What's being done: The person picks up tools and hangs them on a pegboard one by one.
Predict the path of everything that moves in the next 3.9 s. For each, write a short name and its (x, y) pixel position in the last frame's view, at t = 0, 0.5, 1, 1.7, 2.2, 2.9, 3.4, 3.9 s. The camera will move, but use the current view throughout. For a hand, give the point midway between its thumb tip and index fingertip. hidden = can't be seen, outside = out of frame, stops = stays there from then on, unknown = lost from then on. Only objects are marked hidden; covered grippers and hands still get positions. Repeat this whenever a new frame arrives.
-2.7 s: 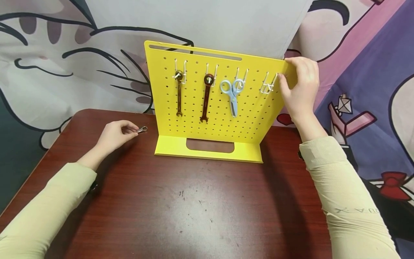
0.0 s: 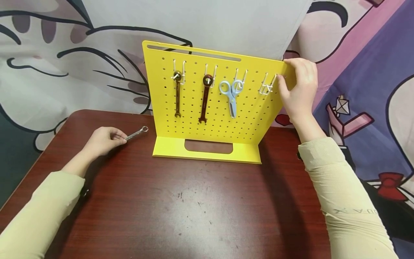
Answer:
silver combination wrench: (131, 136) (146, 138) (164, 139) (198, 146) (221, 146) (244, 125) (257, 111) (256, 110)
left hand: (124, 140) (139, 143) (158, 143) (194, 149) (220, 148) (244, 127) (255, 114) (255, 111)

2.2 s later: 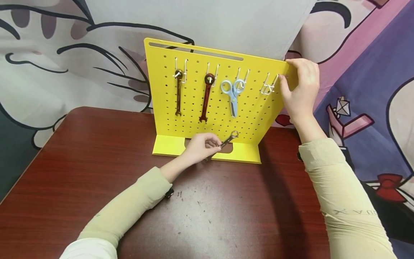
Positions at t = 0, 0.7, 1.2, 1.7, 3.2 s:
silver combination wrench: (222, 145) (245, 125) (258, 111) (257, 110) (258, 105)
left hand: (220, 148) (244, 127) (256, 114) (256, 111) (255, 107)

